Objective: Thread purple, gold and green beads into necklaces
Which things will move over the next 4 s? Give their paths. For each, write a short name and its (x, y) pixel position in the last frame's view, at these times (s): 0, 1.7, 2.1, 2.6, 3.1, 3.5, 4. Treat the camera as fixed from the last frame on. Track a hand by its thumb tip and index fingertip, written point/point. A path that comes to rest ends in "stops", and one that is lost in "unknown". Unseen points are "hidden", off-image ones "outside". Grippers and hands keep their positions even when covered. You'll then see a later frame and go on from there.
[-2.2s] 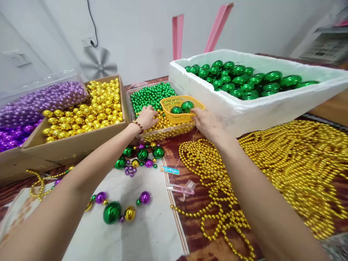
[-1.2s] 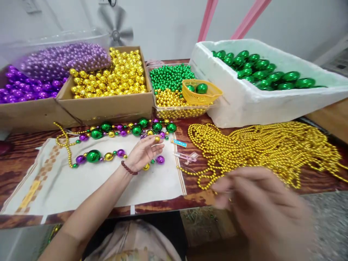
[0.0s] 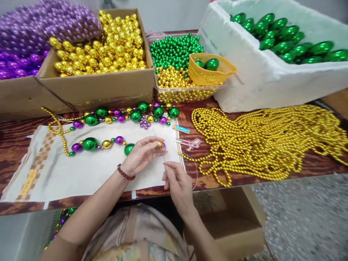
long threaded needle: (162, 152) (158, 164) (175, 154) (172, 152) (164, 157) stops
small gold bead: (160, 145) (169, 170) (177, 166) (175, 165) (169, 168) stops
large green bead: (199, 65) hidden (195, 60) (155, 124) stops
left hand: (160, 142)/(163, 141) (207, 70)/(211, 65) (204, 55)/(203, 50) (156, 116)/(157, 115) (150, 109)/(157, 114) stops
right hand: (168, 167)/(164, 168) (173, 169)/(167, 175) (176, 167)/(173, 171) (177, 170)/(175, 172) (171, 173)/(168, 175) (170, 173)/(166, 174) (169, 172)/(166, 173)

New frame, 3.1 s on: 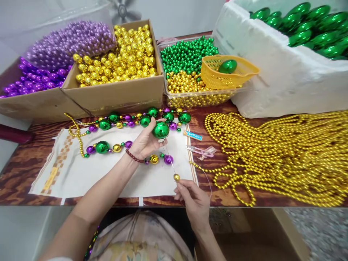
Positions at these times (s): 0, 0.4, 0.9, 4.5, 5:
purple, gold and green bead necklace: (130, 147) (130, 147) (130, 147) (133, 159) (135, 161)
small gold bead: (177, 177) (176, 177) (175, 175) hidden (165, 161)
large green bead: (161, 130) (161, 131) (161, 132) (175, 164) (175, 162)
left hand: (157, 116)/(165, 121) (158, 116)/(165, 121) (158, 118)/(164, 122) (190, 155)/(185, 145) (187, 73)/(184, 80)

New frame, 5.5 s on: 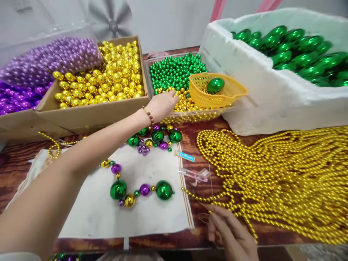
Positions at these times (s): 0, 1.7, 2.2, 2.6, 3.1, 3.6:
long threaded needle: (211, 185) (184, 187) (180, 186) (177, 186) (172, 184) (169, 187)
small lilac bead: hidden (171, 173) (174, 183) (177, 190) (179, 200) (176, 203)
large gold bead: hidden hidden hidden (118, 85) (149, 149) (153, 155)
left hand: (172, 108)/(173, 111) (176, 181)/(175, 164) (120, 94)/(117, 99) (121, 83)/(118, 83) (147, 144)/(151, 142) (149, 151)/(151, 152)
right hand: (211, 213)/(205, 209) (188, 209)/(184, 207) unknown

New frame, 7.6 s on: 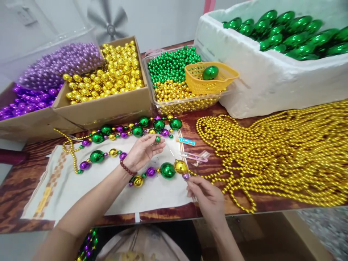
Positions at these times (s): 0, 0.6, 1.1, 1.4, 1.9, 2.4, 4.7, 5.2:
long threaded needle: (174, 156) (173, 160) (172, 160) (173, 154) (182, 153) (194, 136) hidden hidden
small lilac bead: (185, 176) (184, 180) (184, 181) (181, 170) (186, 171) hidden (173, 175) (173, 175)
large gold bead: (181, 167) (178, 171) (178, 172) (176, 162) (183, 162) (186, 156) (168, 168) (168, 168)
small green bead: (158, 139) (158, 143) (158, 143) (169, 147) (180, 153) hidden (161, 165) (161, 165)
handful of small green beads: hidden hidden hidden (157, 139) (154, 145) stops
left hand: (158, 136)/(159, 137) (158, 140)/(160, 138) (159, 141)/(160, 137) (170, 148)/(170, 142) (183, 152)/(180, 148) (198, 140)/(195, 144) (152, 160)/(152, 162) (57, 94)/(53, 91)
right hand: (189, 181)/(185, 183) (186, 185)/(184, 191) (186, 186)/(184, 192) (183, 178)/(181, 180) (186, 177)/(186, 178) (191, 164)/(190, 164) unknown

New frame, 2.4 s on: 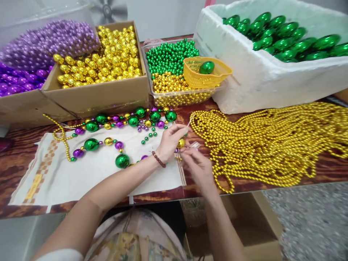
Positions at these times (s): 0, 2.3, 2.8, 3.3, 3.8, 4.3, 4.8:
long threaded needle: (189, 125) hidden hidden hidden (147, 140) (147, 141) (151, 123)
large gold bead: (181, 143) (163, 156) stops
large purple bead: hidden hidden hidden (72, 85) (129, 111) (129, 114) (155, 135)
left hand: (193, 128)/(189, 132) (148, 147)/(148, 150) (47, 76)/(42, 72) (70, 82)/(70, 74) (123, 106)/(131, 106) (124, 108)/(131, 109) (149, 130)/(154, 128)

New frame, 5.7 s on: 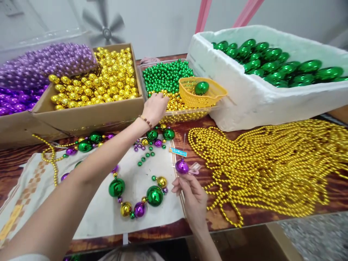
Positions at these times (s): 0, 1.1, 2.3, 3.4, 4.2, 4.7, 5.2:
long threaded needle: (184, 147) (162, 154) (164, 155) (180, 143) hidden hidden outside
small gold bead: (145, 200) (145, 200) (145, 200) (145, 200) (145, 200) (151, 213) (152, 214)
large green bead: (154, 196) (154, 196) (154, 196) (154, 196) (154, 196) (159, 204) (160, 203)
small lilac bead: (165, 190) (165, 190) (165, 190) (165, 190) (165, 190) (156, 201) (164, 219)
large purple bead: (182, 167) (166, 167) (163, 167) hidden hidden hidden (179, 197)
small gold bead: hidden (137, 138) (147, 162) hidden hidden hidden (190, 201)
left hand: (167, 107)/(170, 110) (146, 133)/(152, 130) (160, 156)/(163, 154) (178, 145)/(178, 153) (183, 169)/(186, 172) (171, 174)/(175, 168) (111, 180)/(107, 184)
right hand: (181, 179)/(178, 179) (174, 181)/(168, 177) (165, 173)/(167, 176) (180, 146)/(178, 142) unknown

